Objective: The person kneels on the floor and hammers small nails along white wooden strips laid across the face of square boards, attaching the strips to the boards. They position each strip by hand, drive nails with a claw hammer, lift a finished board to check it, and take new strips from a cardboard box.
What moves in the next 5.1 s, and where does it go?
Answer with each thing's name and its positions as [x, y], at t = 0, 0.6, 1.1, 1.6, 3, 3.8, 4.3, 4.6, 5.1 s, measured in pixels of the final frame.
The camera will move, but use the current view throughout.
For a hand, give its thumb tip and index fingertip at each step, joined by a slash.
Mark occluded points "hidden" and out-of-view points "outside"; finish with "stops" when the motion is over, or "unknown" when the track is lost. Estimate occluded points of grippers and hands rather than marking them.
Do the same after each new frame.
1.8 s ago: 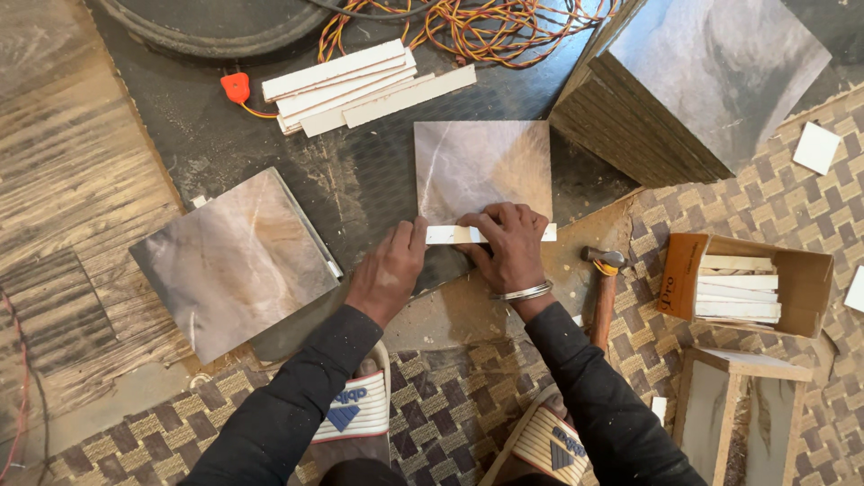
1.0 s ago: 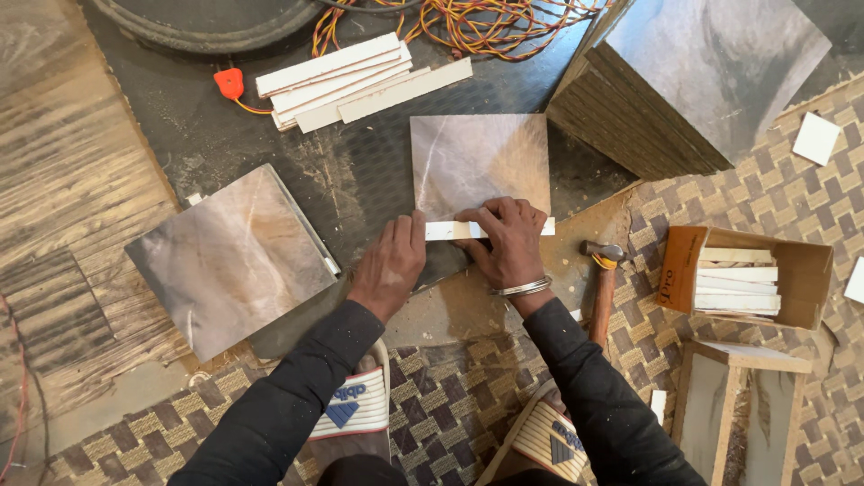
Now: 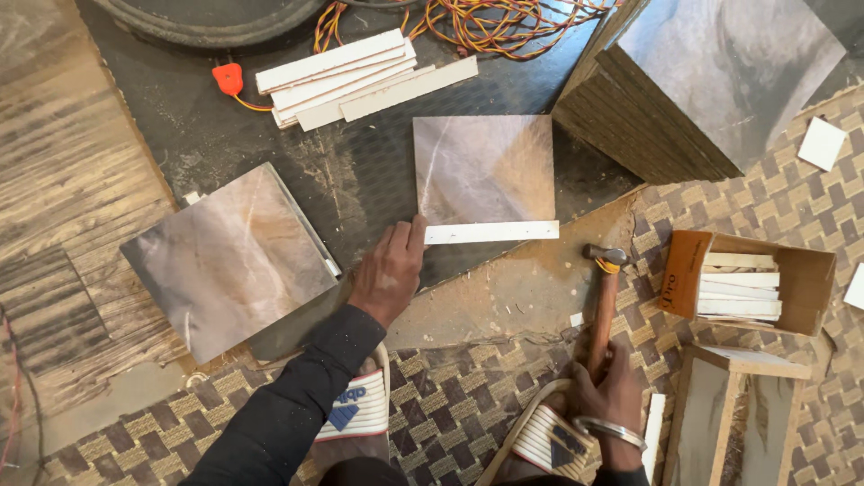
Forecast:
wooden-handled hammer: [603, 317] [514, 300] [495, 294] [505, 286] [490, 283] [485, 284] [508, 282] [492, 278] [497, 288]
left hand: [419, 241]/[420, 216] [410, 250]/[422, 212] [407, 243]/[417, 207] [409, 237]/[416, 201] [406, 240]/[416, 203] [401, 244]/[411, 204] [403, 238]/[410, 202] [402, 239]/[412, 203] [400, 246]/[409, 208]
right hand: [571, 361]/[605, 342] [517, 357]/[517, 369] [506, 343]/[507, 357] [515, 337]/[511, 354] [511, 329]/[514, 340] [503, 328]/[510, 339] [522, 331]/[521, 347] [508, 321]/[512, 329] [515, 333]/[528, 343]

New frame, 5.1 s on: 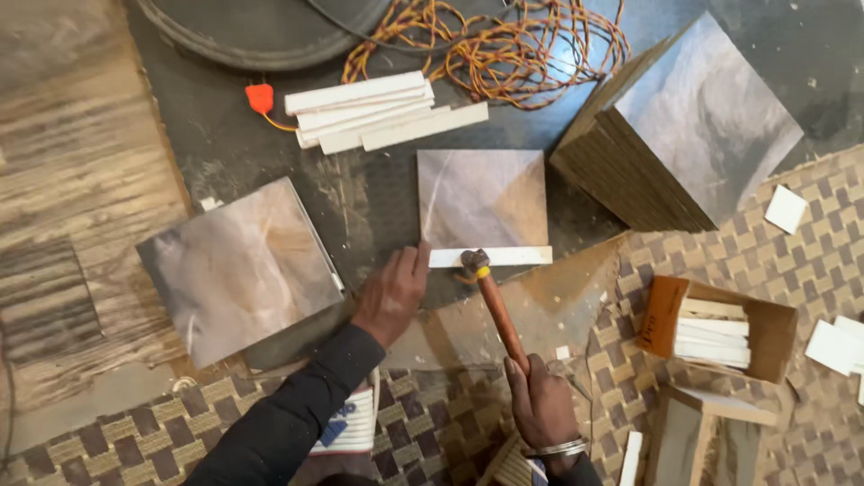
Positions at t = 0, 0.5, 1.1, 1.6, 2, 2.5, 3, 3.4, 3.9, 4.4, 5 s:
wooden-handled hammer: [498, 316] [503, 329] [501, 313] [511, 295] [472, 289] [444, 288] [421, 291] [411, 297] [413, 291] [449, 281] [541, 336]
left hand: [413, 269]/[425, 235] [431, 271]/[415, 251] [432, 263]/[412, 243] [433, 269]/[418, 246] [420, 280]/[398, 232] [415, 273]/[396, 235] [413, 273]/[399, 223] [397, 281]/[402, 198] [398, 282]/[399, 194] [404, 282]/[393, 215] [418, 272]/[402, 256]
right hand: [511, 361]/[522, 371] [510, 368]/[508, 386] [511, 358]/[502, 379] [532, 361]/[538, 325] [503, 354]/[494, 308] [478, 343]/[454, 288] [458, 336]/[397, 250] [449, 351]/[390, 260] [451, 345]/[408, 268] [478, 320]/[473, 289] [575, 409]/[579, 383]

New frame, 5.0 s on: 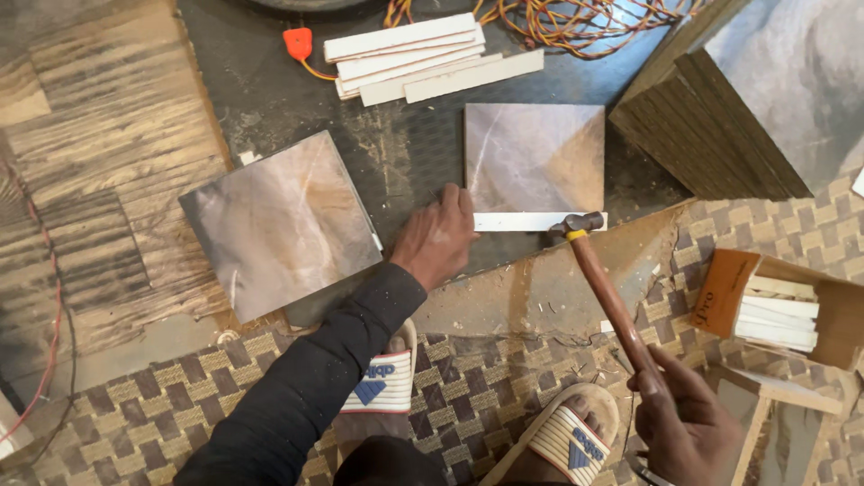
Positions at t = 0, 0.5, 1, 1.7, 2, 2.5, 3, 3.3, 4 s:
marble-patterned square board with white vein: [535, 165] [517, 151] [516, 152] [516, 154] [518, 149] stops
white wooden strip: [537, 221] [533, 208] [534, 209] [532, 210] [535, 205] [530, 198] stops
wooden-handled hammer: [610, 302] [601, 305] [575, 307] [579, 306] [573, 287] [528, 276] [536, 267] [520, 264] [527, 254]
left hand: [476, 228]/[459, 210] [473, 224]/[456, 211] [468, 229]/[449, 215] [476, 240]/[463, 220] [476, 226]/[467, 205] [468, 217]/[460, 194] [467, 216]/[459, 193] [464, 220]/[455, 192] [462, 220]/[448, 198]
right hand: [649, 381]/[651, 354] [627, 381]/[637, 356] [568, 379]/[581, 353] [564, 351]/[579, 355] [570, 346]/[547, 353] [538, 321]/[540, 317] [549, 317]/[551, 311] [544, 316]/[551, 305] [554, 312]/[566, 312]

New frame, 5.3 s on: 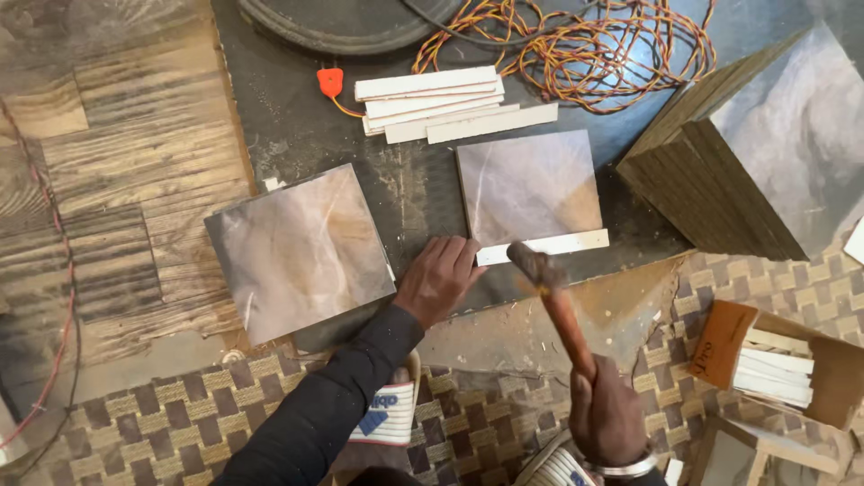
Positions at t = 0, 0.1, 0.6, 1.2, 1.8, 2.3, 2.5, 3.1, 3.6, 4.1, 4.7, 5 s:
marble-patterned square board with white vein: [531, 194] [531, 194] [531, 194] [531, 194] [531, 194] [531, 194] [539, 196] [548, 219] [571, 294] [557, 271] stops
white wooden strip: [543, 247] [543, 247] [543, 247] [543, 247] [543, 247] [543, 247] [556, 247] [569, 261] [571, 310] [551, 280] [550, 275] [549, 284]
wooden-handled hammer: [564, 319] [539, 321] [549, 306] [530, 321] [548, 310] [578, 345] [625, 394] [688, 406] outside stops
left hand: [481, 266]/[472, 245] [482, 269]/[475, 249] [480, 272]/[474, 248] [475, 269]/[471, 245] [481, 281]/[472, 247] [484, 283]/[475, 252] [515, 286]/[506, 243] [542, 294]/[541, 271] [583, 326]/[580, 316] outside outside outside
right hand: [576, 371]/[578, 367] [559, 362]/[565, 360] [561, 356]/[571, 357] [550, 368]/[563, 358] [564, 367]/[579, 363] [591, 393]/[591, 390] [622, 439]/[607, 447] [649, 408]/[681, 390] [652, 342]/[673, 319] [640, 324]/[663, 303] [639, 326]/[669, 307] [631, 327]/[657, 309]

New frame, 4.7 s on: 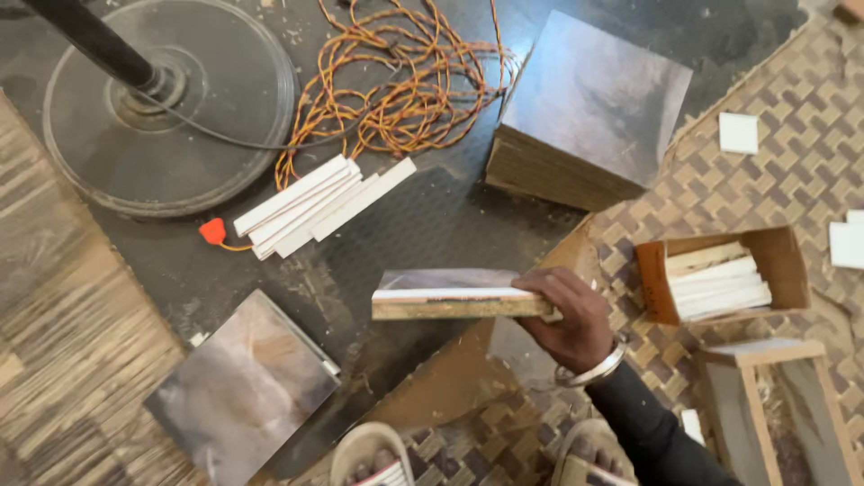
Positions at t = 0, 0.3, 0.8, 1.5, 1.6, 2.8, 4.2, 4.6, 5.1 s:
marble-patterned square board with white vein: [456, 283] [457, 290] [457, 303] [455, 319] [458, 321] [472, 336] [230, 386] [232, 387] [231, 399]
white wooden strip: [456, 293] [455, 304] [460, 325] [455, 375] [457, 381] [473, 402] [226, 451] [258, 437] [265, 447]
marble-patterned square board with dark swirl: [597, 97] [597, 97] [597, 97] [597, 97] [597, 97] [597, 97] [597, 97] [597, 97] [609, 111]
left hand: outside/[596, 413] outside/[606, 418] [397, 359]/[382, 311] [392, 396]/[387, 363] [393, 402]/[389, 373] [424, 421]/[401, 365] [252, 466]/[226, 441] [283, 454]/[245, 425] [419, 420]/[402, 387]
right hand: [507, 310]/[516, 283] [502, 314]/[507, 289] [507, 333]/[515, 307] [501, 362]/[513, 349] [502, 366]/[517, 349] [524, 380]/[519, 351] [470, 402]/[463, 379] [559, 325]/[559, 302] [621, 196]/[638, 166]

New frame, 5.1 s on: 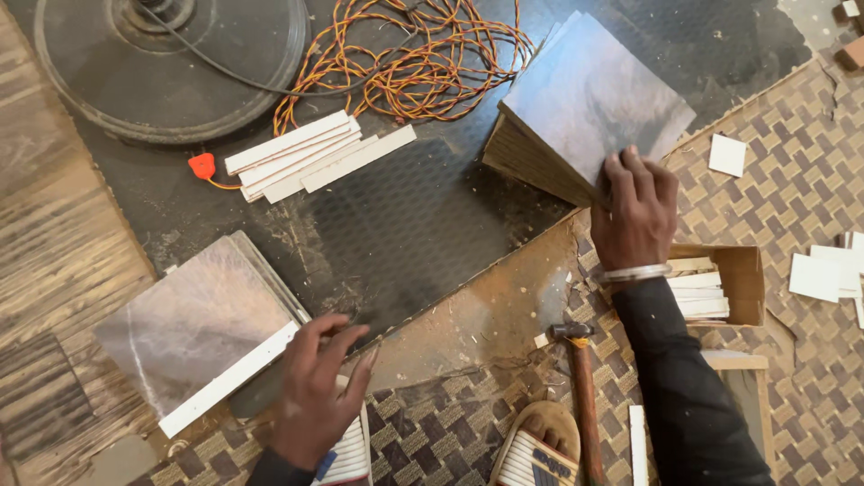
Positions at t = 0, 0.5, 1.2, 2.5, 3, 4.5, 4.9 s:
marble-patterned square board with dark swirl: [598, 105] [453, 256] [430, 235] [422, 235] stops
white wooden strip: [359, 159] [359, 159] [359, 154] [434, 277] [432, 291] [415, 333] [412, 333]
orange cardboard box of strips: [713, 285] [713, 285] [713, 285] [713, 285] [713, 285] [675, 296] [677, 307]
left hand: [370, 359]/[359, 327] [328, 302]/[332, 269] [304, 183]/[285, 159] [378, 295]/[360, 265] [371, 294]/[359, 272] [438, 343]/[440, 311] [432, 344]/[433, 312]
right hand: [592, 183]/[610, 155] [513, 295]/[512, 285] [460, 289]/[472, 261] [476, 282]/[485, 247] [480, 280]/[483, 273] [663, 322]/[679, 283] [658, 323]/[673, 290]

